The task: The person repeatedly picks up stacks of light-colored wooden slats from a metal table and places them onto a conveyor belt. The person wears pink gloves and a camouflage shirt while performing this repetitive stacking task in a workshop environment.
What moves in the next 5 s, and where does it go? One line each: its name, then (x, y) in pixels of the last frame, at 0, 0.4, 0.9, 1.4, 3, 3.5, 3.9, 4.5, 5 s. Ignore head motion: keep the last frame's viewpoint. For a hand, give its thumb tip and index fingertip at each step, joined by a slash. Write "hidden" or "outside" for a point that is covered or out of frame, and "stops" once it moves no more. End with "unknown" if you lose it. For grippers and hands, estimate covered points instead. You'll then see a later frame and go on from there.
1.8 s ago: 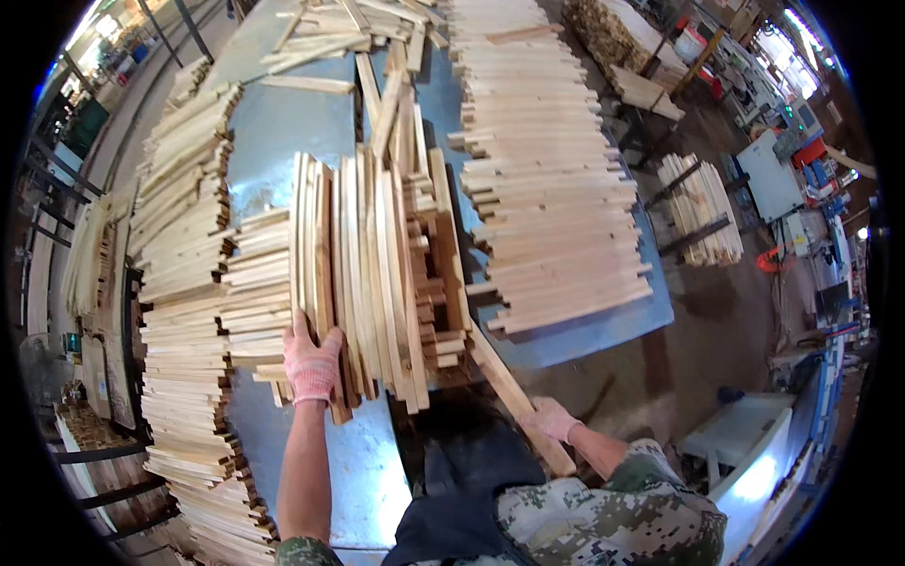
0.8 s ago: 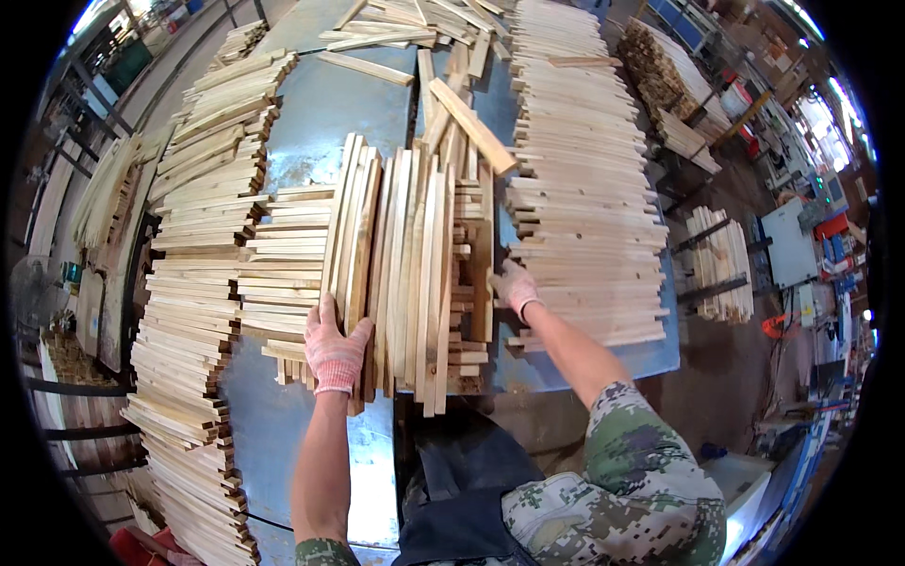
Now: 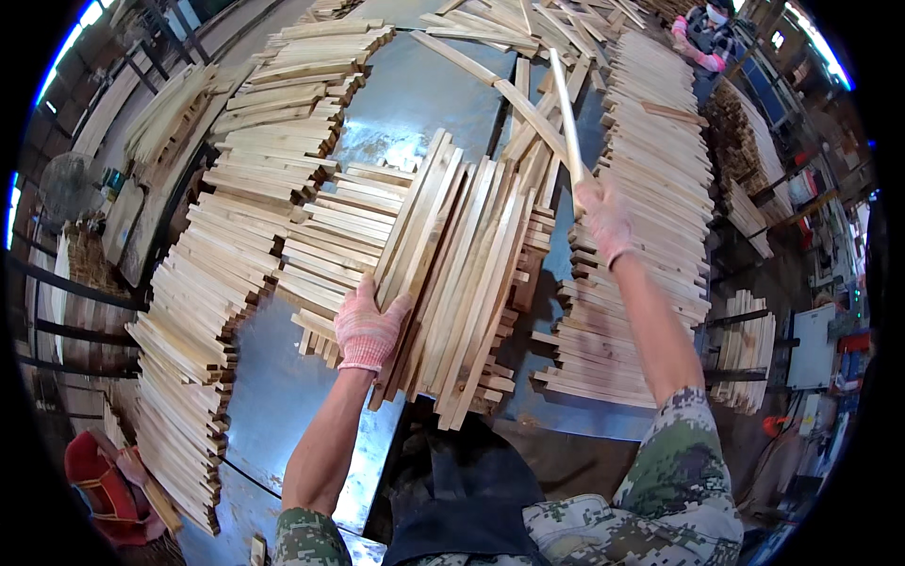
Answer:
small bunch of wooden slats: hidden (172, 351) (172, 351) (164, 359) (261, 522) outside outside outside outside
left hand: (408, 303)/(365, 278) (417, 296)/(375, 278) (293, 366)/(279, 361) (209, 387)/(202, 397) (295, 548)/(289, 521) outside outside (459, 543)/(467, 558) (423, 562)/(432, 560)
right hand: (575, 202)/(584, 199) (536, 296)/(549, 269) (324, 406)/(312, 369) (246, 402)/(228, 358) (325, 443)/(323, 424) (377, 502)/(371, 488) (413, 507)/(404, 491) (430, 515)/(423, 497) (381, 484)/(375, 463)

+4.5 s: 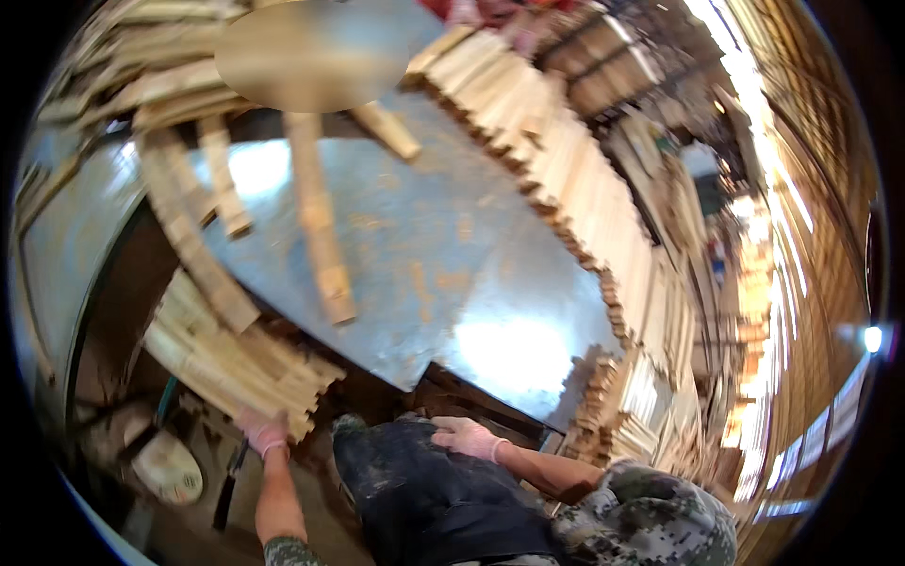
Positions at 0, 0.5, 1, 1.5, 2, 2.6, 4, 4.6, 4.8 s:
small bunch of wooden slats: (215, 374) (310, 397) hidden hidden hidden hidden hidden hidden hidden
batch of wooden slats: (587, 191) (587, 191) (587, 191) (570, 201) (564, 197) (526, 328) (504, 343) (503, 354) (497, 373)
left hand: (283, 412)/(240, 405) (332, 407)/(329, 417) (521, 242)/(495, 216) (526, 210)/(513, 194) (527, 215)/(516, 205) (427, 411)/(414, 396) (455, 321)/(433, 287) (478, 342)/(453, 322) (468, 367)/(445, 346)
right hand: (435, 440)/(434, 424) (483, 395)/(483, 382) (574, 283)/(596, 278) (572, 269)/(597, 262) (578, 278)/(596, 264) (508, 442)/(532, 421) (548, 405)/(561, 395) (545, 398)/(542, 389) (550, 413)/(545, 401)

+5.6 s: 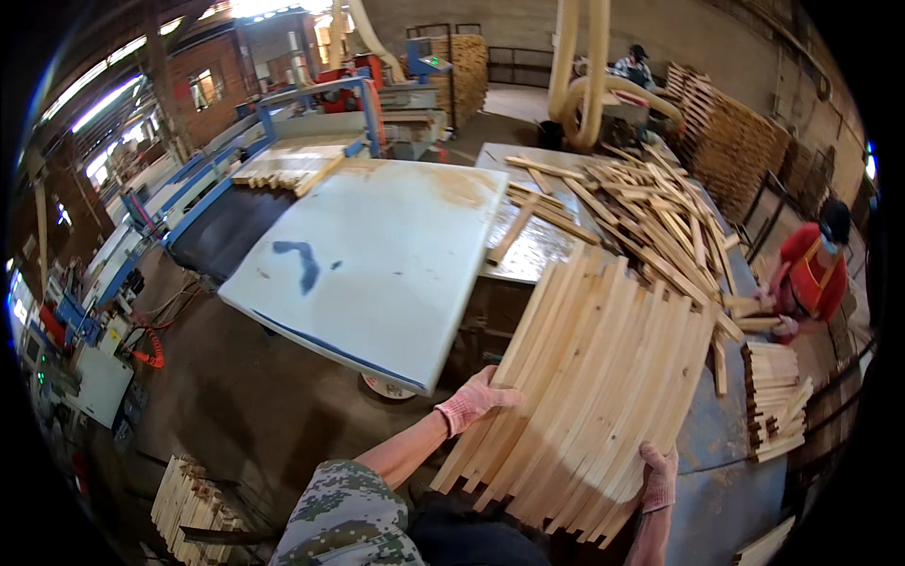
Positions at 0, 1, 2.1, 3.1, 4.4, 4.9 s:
batch of wooden slats: (587, 393) (350, 298) (317, 255) (322, 255) (215, 219) (221, 212)
left hand: (520, 398)/(512, 375) (316, 288)/(306, 282) (284, 249)/(286, 238) (282, 255)/(286, 242) (209, 225)/(206, 219) (210, 206)/(211, 202)
right hand: (646, 448)/(655, 427) (393, 300)/(413, 295) (354, 249)/(379, 263) (370, 253)/(388, 273) (226, 221)/(237, 224) (199, 266)/(203, 269)

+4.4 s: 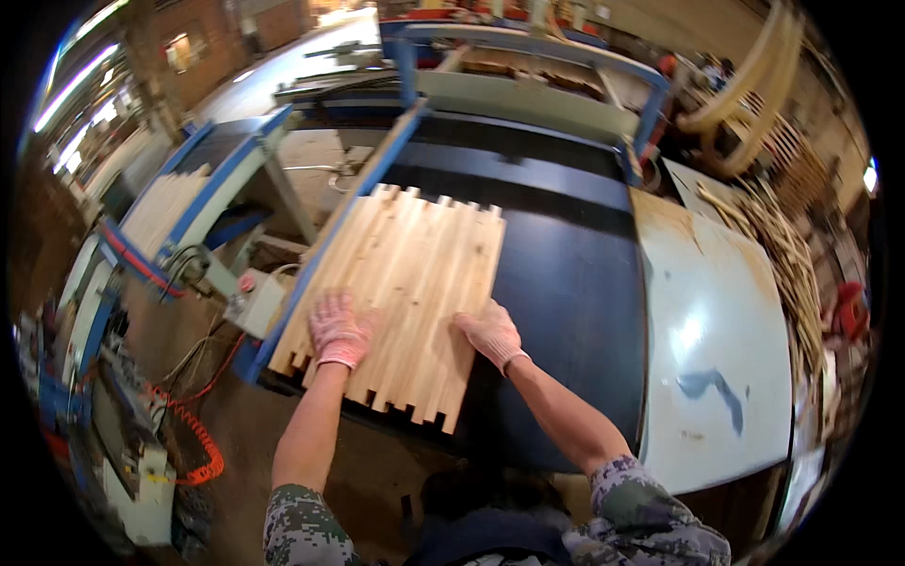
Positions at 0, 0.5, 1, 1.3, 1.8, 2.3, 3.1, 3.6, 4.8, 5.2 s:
batch of wooden slats: (396, 300) (442, 295) hidden hidden hidden hidden hidden hidden hidden (378, 308)
batch of wooden slats: hidden hidden hidden hidden hidden hidden hidden outside outside (747, 543)
left hand: (376, 313)/(343, 289) (407, 283)/(386, 262) (669, 482)/(671, 475) (613, 502)/(605, 501) (619, 503)/(609, 499) (687, 511)/(682, 509) outside/(708, 557) (728, 564)/(718, 557) outside/(717, 562) (755, 538)/(752, 525)
right hand: (461, 316)/(479, 313) (494, 460)/(505, 460) outside outside outside outside unknown

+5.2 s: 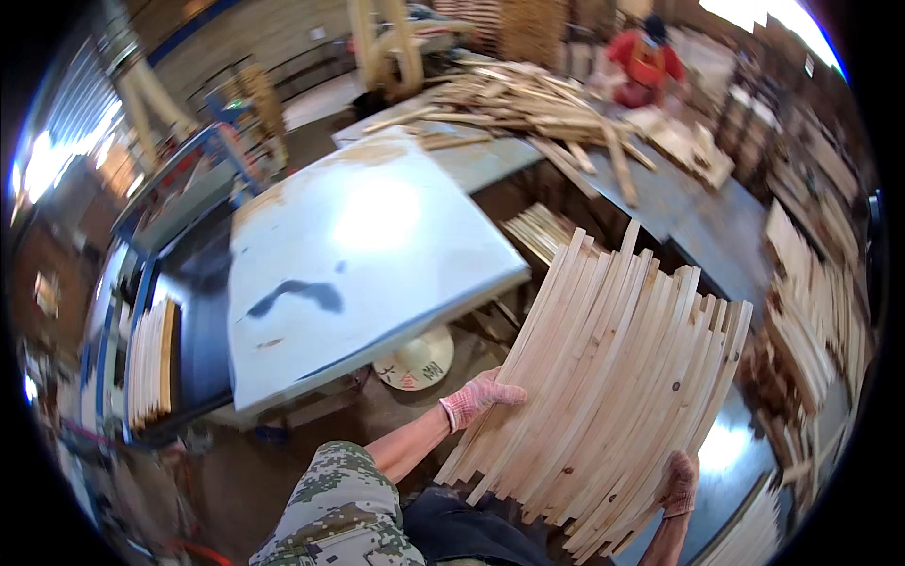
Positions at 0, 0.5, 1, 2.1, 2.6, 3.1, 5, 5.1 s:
batch of wooden slats: (608, 389) (387, 343) (311, 324) (228, 342) (224, 346) (193, 246) stops
small bunch of wooden slats: hidden hidden hidden (234, 315) (240, 312) (260, 312) stops
left hand: (526, 394)/(532, 375) (286, 357)/(304, 360) (236, 324)/(231, 336) (178, 357)/(163, 355) (178, 358)/(163, 354) (148, 386)/(133, 386) (270, 507)/(279, 515) (268, 511)/(278, 519)
right hand: (678, 454)/(676, 435) (460, 335)/(459, 326) (344, 294)/(353, 290) (222, 323)/(248, 308) (231, 308)/(251, 307) (252, 311)/(272, 292) (225, 290)/(241, 269) (229, 285)/(246, 270)

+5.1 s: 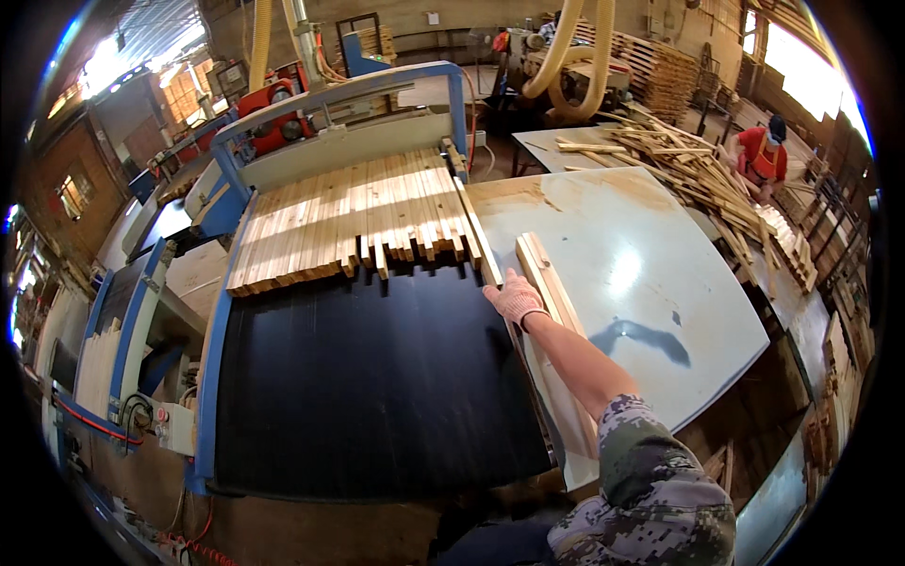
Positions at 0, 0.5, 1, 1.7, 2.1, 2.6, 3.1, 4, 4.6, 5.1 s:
thin wooden slat: (478, 232) (469, 213) hidden hidden hidden hidden hidden hidden hidden hidden
left hand: (420, 559)/(423, 564) (429, 556)/(440, 560) (421, 520)/(431, 527) (523, 498)/(518, 508) (613, 494)/(603, 503) (688, 445)/(678, 455) (737, 407)/(727, 415) (737, 373)/(726, 380) (780, 333)/(774, 338) (791, 334)/(789, 334)
right hand: (491, 289)/(510, 274) (481, 252)/(487, 248) (478, 303)/(476, 281) (639, 521)/(640, 517) outside (659, 541)/(656, 538) (716, 494)/(708, 500) (768, 429)/(761, 436) (805, 357)/(801, 362) (831, 342)/(829, 346)

